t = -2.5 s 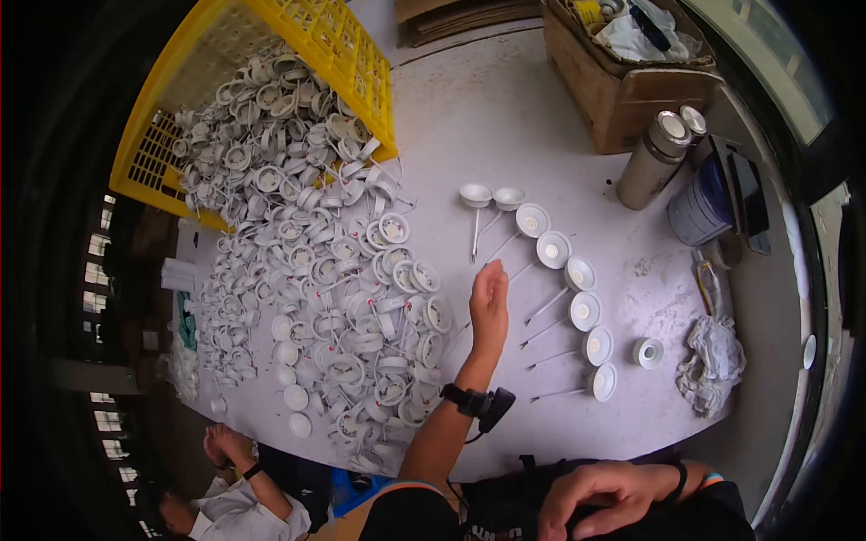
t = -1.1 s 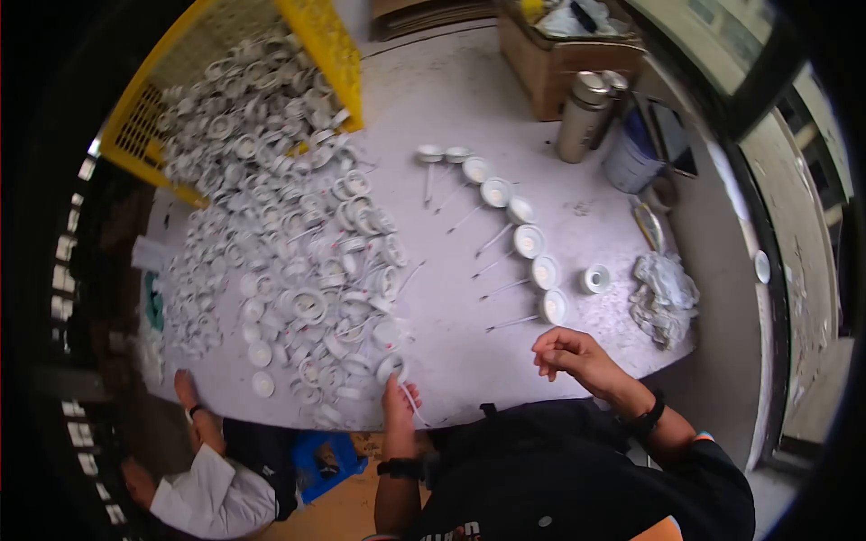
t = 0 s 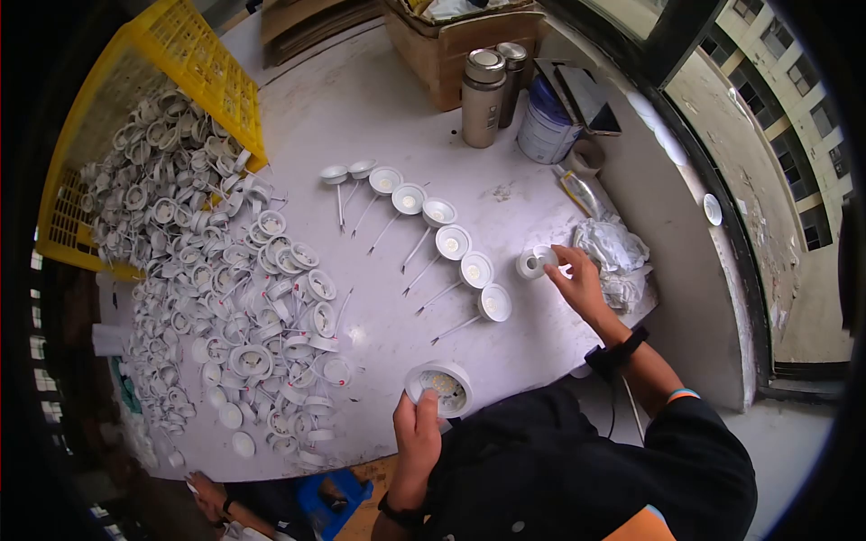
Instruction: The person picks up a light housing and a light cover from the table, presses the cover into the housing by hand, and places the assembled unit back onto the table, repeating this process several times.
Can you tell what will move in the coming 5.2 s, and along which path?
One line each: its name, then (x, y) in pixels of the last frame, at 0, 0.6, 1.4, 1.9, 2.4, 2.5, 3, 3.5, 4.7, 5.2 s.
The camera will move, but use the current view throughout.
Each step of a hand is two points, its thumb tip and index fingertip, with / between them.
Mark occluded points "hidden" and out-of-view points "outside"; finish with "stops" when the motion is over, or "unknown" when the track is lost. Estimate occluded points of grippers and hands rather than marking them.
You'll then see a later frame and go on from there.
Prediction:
white round light housing with wire: (438, 388) (457, 369) (469, 374) (469, 369) (466, 365) (466, 364) (457, 363) (457, 363) (355, 201) (355, 201)
white round light housing with wire: (323, 319) (323, 319) (323, 319) (323, 319) (323, 319) (323, 319) (323, 319) (323, 319) (323, 319) (319, 281)
white conical light cover: (540, 260) (456, 368) (467, 372) (468, 368) (465, 362) (465, 361) (455, 360) (456, 360) (355, 198) (355, 198)
left hand: (426, 390)/(436, 383) (434, 385)/(450, 368) (457, 383)/(453, 372) (457, 368)/(451, 369) (453, 367)/(448, 361) (450, 367)/(445, 360) (446, 362)/(437, 359) (445, 376)/(439, 359) (363, 249)/(349, 244) (318, 280)/(295, 279)
right hand: (547, 270)/(553, 250) (475, 395)/(456, 343) (480, 369)/(462, 340) (475, 361)/(459, 336) (475, 357)/(459, 334) (474, 358)/(458, 335) (465, 359)/(449, 332) (467, 356)/(448, 329) (468, 320)/(460, 304) (466, 370)/(456, 355)

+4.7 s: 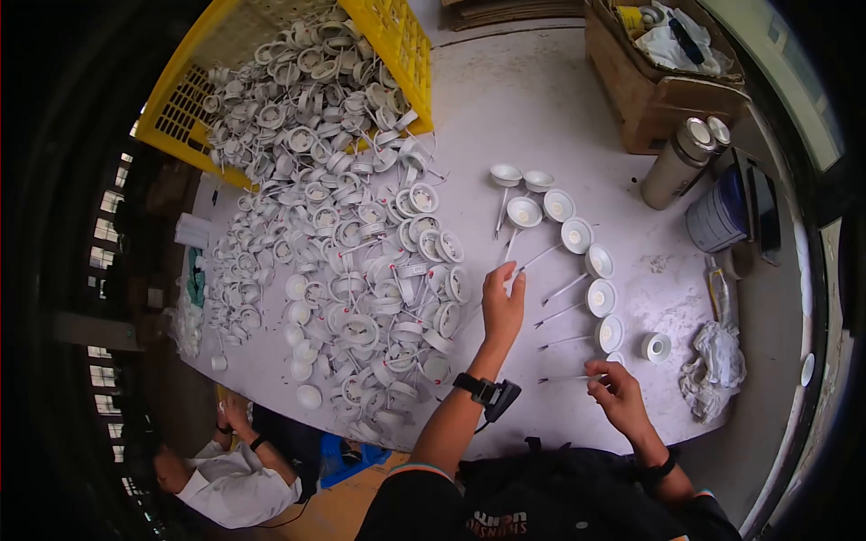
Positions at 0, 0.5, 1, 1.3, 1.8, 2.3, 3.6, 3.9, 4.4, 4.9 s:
white round light housing with wire: (457, 284) (453, 281) (472, 334) (542, 443) (577, 442) (559, 424) (587, 444) (584, 443) (589, 434) (587, 431)
white conical light cover: (655, 348) (655, 348) (655, 348) (655, 348) (655, 348) (658, 347) (577, 432) (576, 433) (582, 427) (582, 426)
left hand: (521, 273)/(507, 261) (457, 278)/(434, 268) (459, 319)/(452, 309) (537, 425)/(532, 407) (557, 451)/(556, 436) (544, 423)/(549, 416) (557, 443)/(567, 430) (565, 444)/(566, 429) (574, 431)/(569, 423) (570, 438)/(566, 424)
right hand: (590, 385)/(589, 367) (567, 430)/(565, 412) (572, 422)/(570, 403) (554, 443)/(555, 406) (559, 448)/(560, 424) (655, 365)/(669, 345) (582, 464)/(609, 413) (594, 441)/(595, 412) (598, 429)/(600, 403) (594, 431)/(589, 401)

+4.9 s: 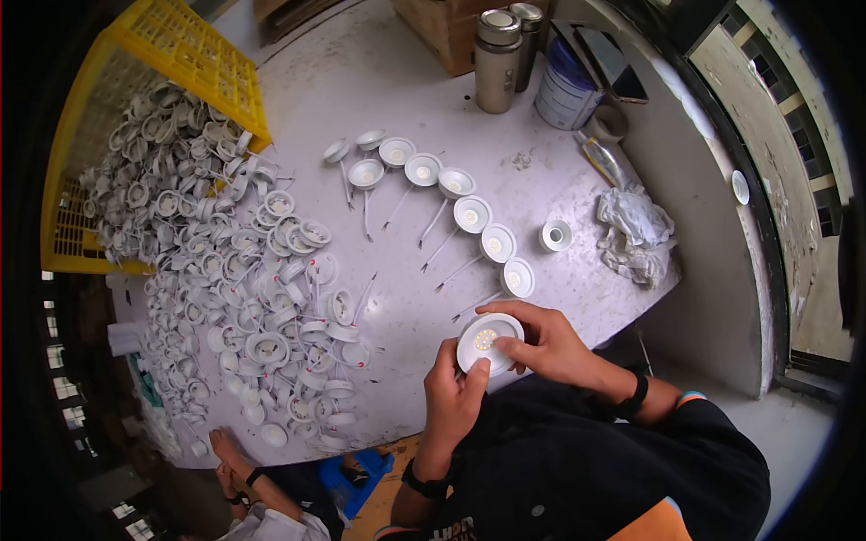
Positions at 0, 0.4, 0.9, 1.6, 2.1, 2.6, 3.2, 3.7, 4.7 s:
white round light housing with wire: (490, 344) (487, 327) (416, 242) (385, 198) stops
white round light housing with wire: (341, 306) (341, 306) (341, 306) (351, 312) (361, 318) (460, 365) (471, 339) (476, 333) (490, 350)
white conical light cover: (489, 341) (486, 326) (415, 242) (385, 196) stops
white conical light cover: (556, 235) (556, 235) (556, 235) (556, 235) (556, 235) (556, 235) (556, 235) (556, 235) (489, 349)
left hand: (482, 358)/(474, 346) (482, 347)/(474, 336) (410, 255)/(413, 259) (360, 288)/(344, 282) (349, 322)/(336, 323) (433, 386)/(445, 374) (444, 349)/(466, 349) (453, 343)/(470, 342) (470, 368)/(477, 351)
right hand: (503, 341)/(483, 312) (496, 325)/(481, 300) (490, 287)/(489, 251) (496, 305)/(488, 286) (490, 341)/(478, 320) (461, 375)/(456, 352) (520, 292)/(507, 281) (555, 256)/(563, 216) (502, 347)/(487, 311)

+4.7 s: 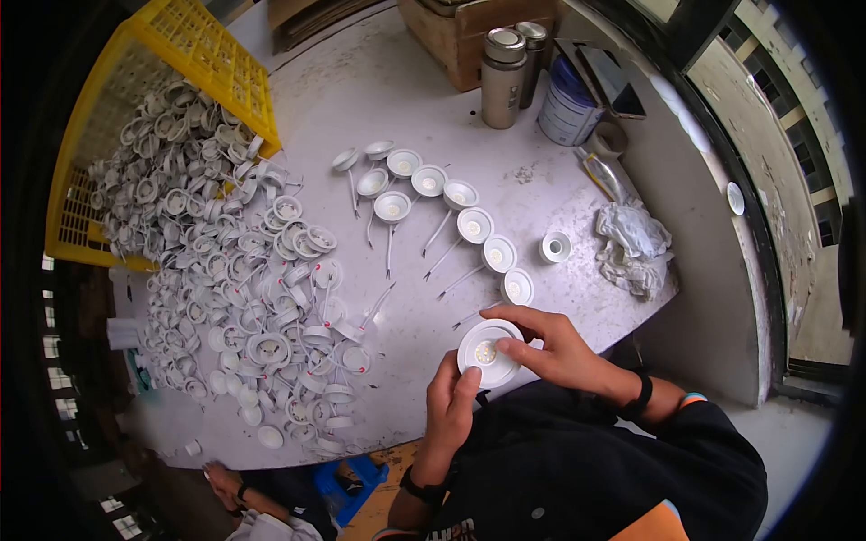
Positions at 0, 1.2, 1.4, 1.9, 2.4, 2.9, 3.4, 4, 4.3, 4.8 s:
white round light housing with wire: (490, 352) (484, 351) (484, 348) (483, 328) (417, 238) (419, 235) (471, 301) (481, 312) (477, 305) (419, 232)
white conical light cover: (489, 350) (482, 348) (483, 346) (481, 325) (416, 237) (419, 234) (471, 299) (479, 311) (476, 303) (419, 231)
left hand: (471, 367)/(477, 353) (474, 349)/(470, 348) (477, 349)/(472, 348) (479, 344)/(473, 335) (416, 244)/(417, 251) (418, 237)/(417, 244) (461, 314)/(454, 305) (469, 318)/(465, 316) (456, 306)/(465, 315) (414, 230)/(415, 252)
right hand: (502, 348)/(488, 314) (492, 341)/(477, 315) (493, 338)/(479, 311) (488, 319)/(476, 289) (491, 311)/(483, 278) (488, 321)/(479, 300) (475, 296)/(465, 275) (488, 310)/(472, 291) (481, 307)/(470, 283) (487, 301)/(477, 282)

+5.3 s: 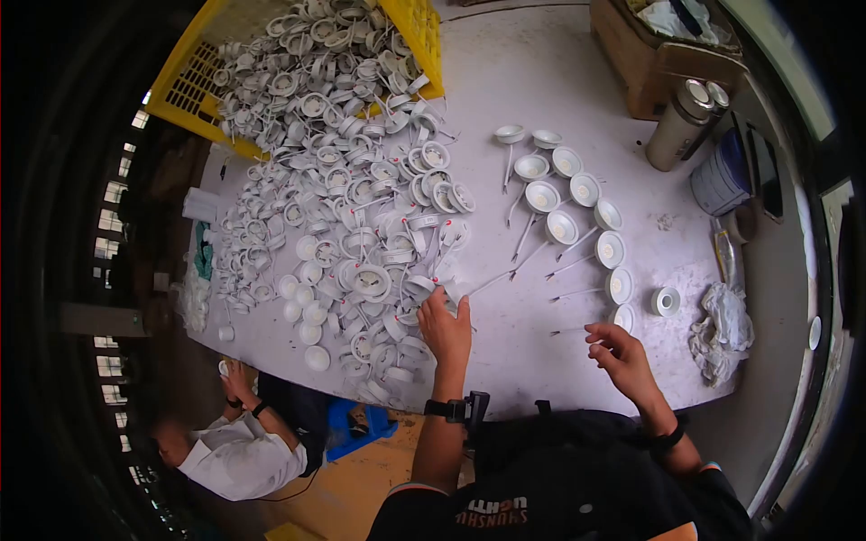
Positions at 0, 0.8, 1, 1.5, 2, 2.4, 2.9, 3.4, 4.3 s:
white round light housing with wire: (444, 295) (572, 375) (565, 395) (581, 391) (599, 366) (591, 348) (594, 352) (586, 348) (601, 366)
white conical light cover: (666, 300) (666, 300) (666, 300) (666, 300) (666, 300) (667, 302) (670, 307) (670, 311) (598, 365)
left hand: (462, 299)/(442, 291) (559, 417)/(546, 367) (557, 394)/(552, 366) (564, 394)/(565, 396) (582, 366)/(583, 371) (574, 349)/(578, 358) (576, 352)/(582, 361) (568, 351)/(575, 358) (580, 377)/(581, 364)
right hand: (592, 349)/(589, 328) (583, 374)/(574, 343) (582, 393)/(574, 364) (579, 392)/(576, 364) (608, 360)/(612, 322) (661, 315)/(682, 285) (672, 312)/(686, 291) (679, 323)/(680, 322) (613, 355)/(623, 330)

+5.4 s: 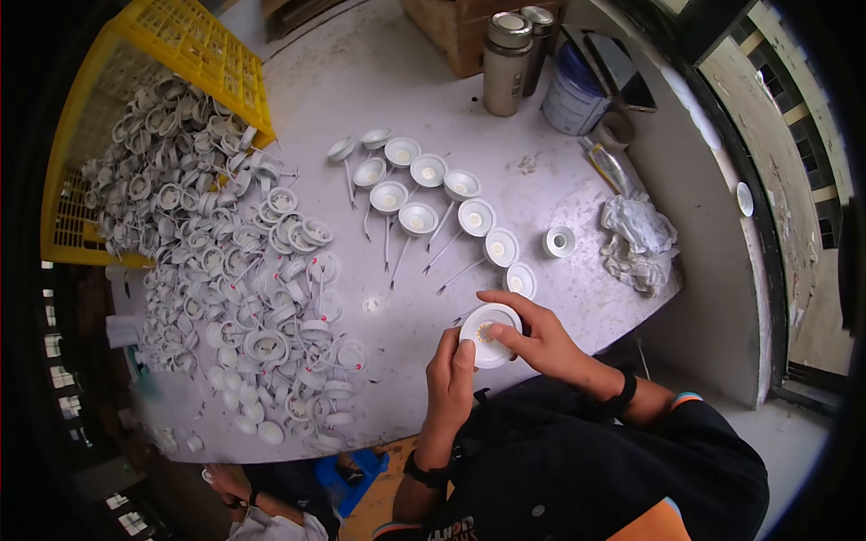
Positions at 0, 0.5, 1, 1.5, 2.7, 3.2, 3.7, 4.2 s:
white round light housing with wire: (490, 334) (438, 261) (448, 252) stops
white round light housing with wire: (350, 354) (350, 354) (350, 354) hidden (484, 356) (478, 346) stops
white conical light cover: (489, 333) (438, 261) (448, 251) stops
white conical light cover: (560, 241) (560, 241) (560, 241) (560, 241) (560, 241) (560, 241) (564, 240) (531, 310)
left hand: (469, 341)/(475, 334) (426, 263)/(429, 270) (420, 305)/(414, 301) (368, 360)/(370, 363) (473, 381)/(476, 377) (468, 360)/(476, 361) (473, 352)/(481, 357) (475, 367)/(479, 370)
right hand: (494, 328)/(483, 301) (501, 312)/(494, 291) unknown

